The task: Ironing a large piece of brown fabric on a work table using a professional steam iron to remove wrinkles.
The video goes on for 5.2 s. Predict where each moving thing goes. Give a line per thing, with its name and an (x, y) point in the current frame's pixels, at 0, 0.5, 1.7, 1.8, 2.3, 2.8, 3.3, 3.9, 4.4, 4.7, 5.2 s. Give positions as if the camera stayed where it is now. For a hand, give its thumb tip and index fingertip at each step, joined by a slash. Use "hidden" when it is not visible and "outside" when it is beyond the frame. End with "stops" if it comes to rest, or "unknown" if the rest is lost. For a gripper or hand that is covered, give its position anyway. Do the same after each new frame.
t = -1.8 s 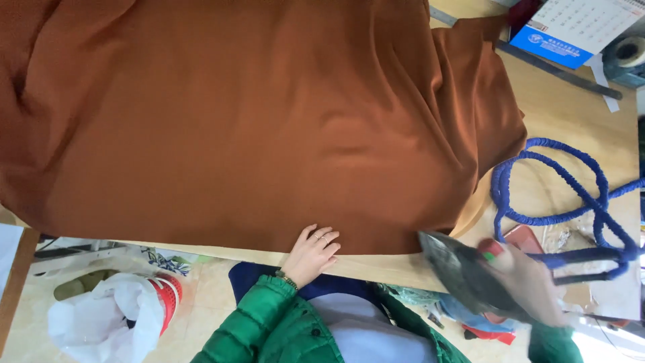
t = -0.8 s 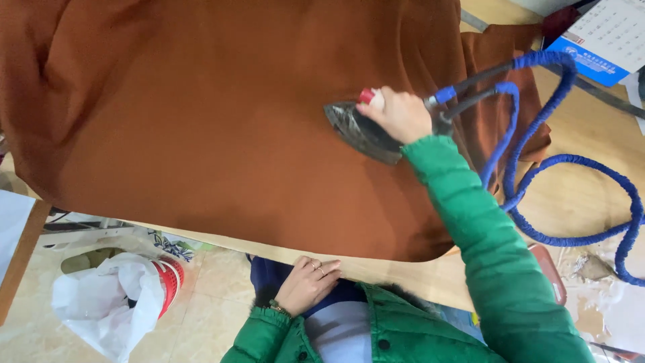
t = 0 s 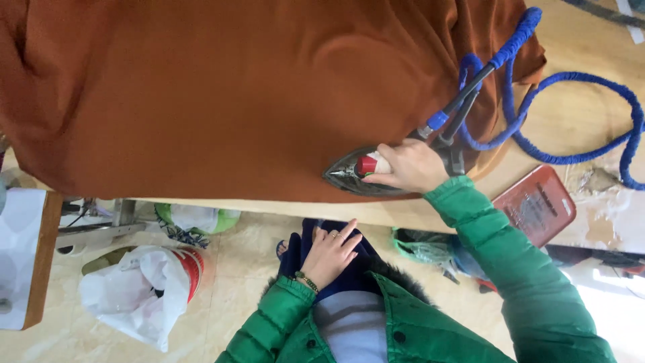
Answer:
steam iron with blue hose: (381, 171) (361, 175) (339, 135) (334, 113) (330, 20) (330, 40) (265, 118) (249, 20) (248, 9) outside outside
left hand: (356, 250)/(361, 232) (326, 278)/(330, 262) (312, 247)/(309, 229) (316, 235)/(311, 211) (307, 187)/(296, 155) (283, 178)/(272, 139) (211, 135)/(192, 102) (187, 120)/(172, 96) (212, 115)/(193, 86) (226, 95)/(208, 59) (222, 90)/(206, 57)
right hand: (365, 179)/(385, 157) (345, 176)/(366, 156) (316, 118)/(342, 106) (313, 93)/(340, 86) outside (308, 14)/(331, 7) (242, 119)/(269, 102) outside outside outside outside

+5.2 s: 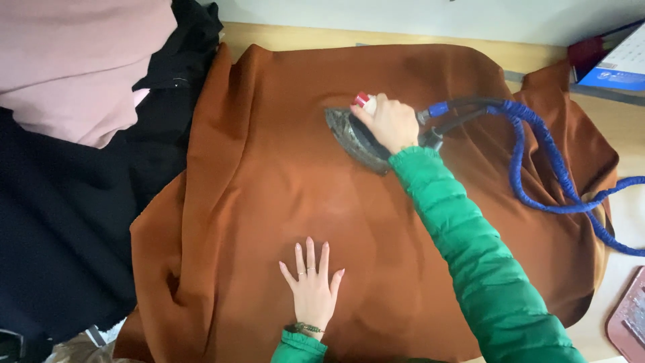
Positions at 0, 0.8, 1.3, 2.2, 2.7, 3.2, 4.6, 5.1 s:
steam iron with blue hose: (369, 136) (327, 123) (327, 87) (392, 232) (412, 152) (365, 94) (314, 163) (349, 221)
left hand: (342, 269)/(326, 244) (342, 270)/(326, 244) (342, 271)/(326, 245) (341, 265)/(327, 241) (340, 267)/(327, 243) (339, 268)/(325, 243) (339, 269)/(339, 261) (338, 270)/(337, 259)
right hand: (351, 110)/(379, 111) (304, 96)/(333, 99) (303, 55)/(335, 60) (374, 223)/(399, 215) (395, 127)/(417, 130) (344, 61)/(370, 67) (290, 148)/(315, 137) (324, 211)/(344, 194)

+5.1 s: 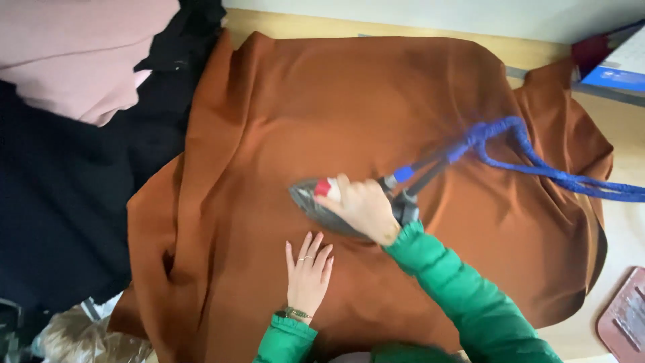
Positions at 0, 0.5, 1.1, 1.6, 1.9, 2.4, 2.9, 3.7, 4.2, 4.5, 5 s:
steam iron with blue hose: (343, 209) (388, 151) (325, 133) (321, 84) (332, 76) (363, 76) (373, 136) (344, 96) (337, 163) (332, 218) (333, 198)
left hand: (330, 258)/(331, 247) (331, 258)/(331, 248) (331, 259)/(332, 249) (331, 258)/(332, 248) (330, 257)/(330, 247) (330, 259)/(331, 248) (332, 258)/(331, 247) (262, 146)/(254, 130) (263, 170)/(251, 157) (327, 292)/(303, 269) (332, 308)/(303, 285)
right hand: (318, 199)/(338, 183) (369, 127)/(394, 127) (302, 110)/(330, 104) (301, 45)/(329, 57) (312, 35)/(339, 48) (347, 37)/(373, 51) (353, 112)/(372, 109) (320, 72)/(349, 69) (311, 150)/(336, 138) (311, 215)/(327, 192) (304, 188)/(326, 169)

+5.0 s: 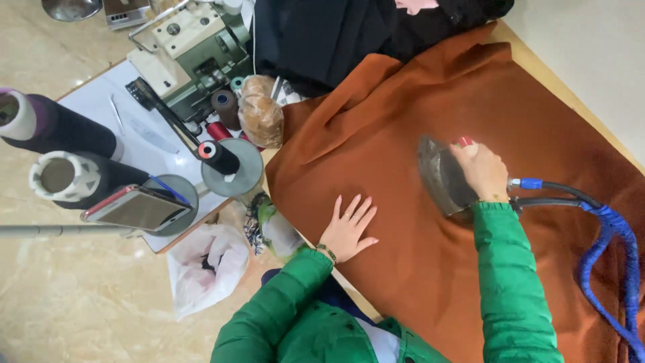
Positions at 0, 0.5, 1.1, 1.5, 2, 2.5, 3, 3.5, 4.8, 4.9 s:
steam iron with blue hose: (456, 177) (426, 290) (517, 271) (552, 222) (518, 241) (465, 268) (509, 217) (547, 186) (554, 182) (557, 174)
left hand: (378, 243)/(376, 210) (372, 223)/(364, 197) (420, 274)/(434, 246) (420, 272)/(433, 246) (414, 272)/(428, 247) (389, 288)/(408, 261) (396, 276)/(407, 253) (401, 270)/(414, 247) (422, 267)/(431, 237) (422, 267)/(431, 236)
right hand: (449, 150)/(469, 157) (409, 276)/(432, 276) (520, 246)/(531, 254) (563, 190)/(571, 208) (518, 213)/(527, 218) (451, 251)/(478, 261) (511, 187)/(529, 199) (555, 153)/(570, 172) (566, 149)/(573, 172) (569, 141)/(577, 164)

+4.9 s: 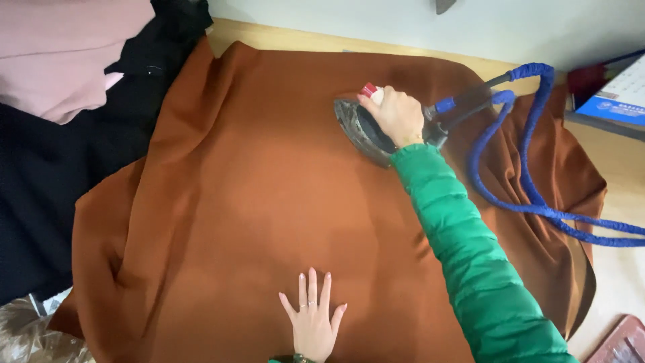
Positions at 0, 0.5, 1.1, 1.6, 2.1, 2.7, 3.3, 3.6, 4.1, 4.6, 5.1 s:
steam iron with blue hose: (377, 128) (379, 119) (347, 125) (359, 90) (385, 104) (396, 216) (390, 183) (359, 184) (362, 291) (424, 244) (417, 212)
left hand: (345, 303)/(328, 274) (348, 303)/(327, 274) (345, 302)/(323, 274) (346, 303)/(324, 275) (346, 301)/(324, 274) (345, 298)/(325, 269) (345, 353)/(332, 324) outside/(346, 338) (346, 347)/(319, 319) (373, 352)/(366, 318) outside/(369, 335)
right hand: (359, 97)/(385, 105) (364, 86)/(387, 97) (325, 100)/(355, 99) (345, 50)/(369, 64) (373, 65)/(395, 80) (381, 185)/(404, 187) (371, 154)/(396, 153) (337, 155)/(359, 156) (340, 279)/(365, 262) (408, 221)/(432, 218) (398, 189)/(423, 183)

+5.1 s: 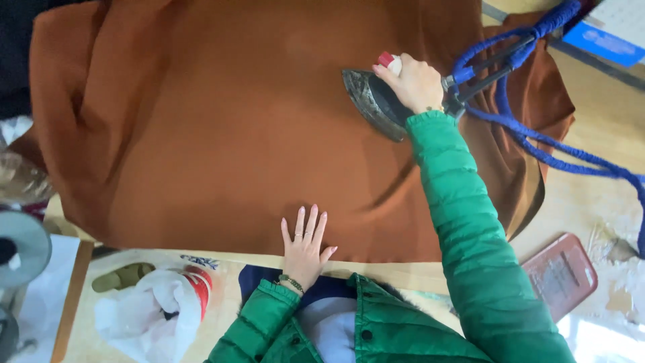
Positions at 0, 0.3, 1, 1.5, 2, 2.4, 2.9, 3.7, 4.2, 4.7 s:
steam iron with blue hose: (388, 101) (365, 130) (346, 252) (402, 198) (407, 250) (404, 256) (414, 215) (406, 160) (363, 176) (336, 249)
left hand: (336, 248)/(326, 214) (333, 262)/(327, 229) (307, 304)/(297, 273) (336, 287)/(329, 254) (338, 277)/(323, 246) (334, 270)/(316, 245) (349, 280)/(342, 250) (349, 282)/(345, 253) (336, 296)/(336, 266) (321, 310)/(323, 283)
right hand: (372, 70)/(398, 73) (344, 105)/(369, 102) (322, 253)/(349, 237) (382, 195)/(407, 177) (388, 263)/(408, 240) (386, 273)/(404, 250) (394, 214)/(420, 198) (387, 143)/(406, 131) (340, 162)/(368, 148) (315, 256)/(337, 233)

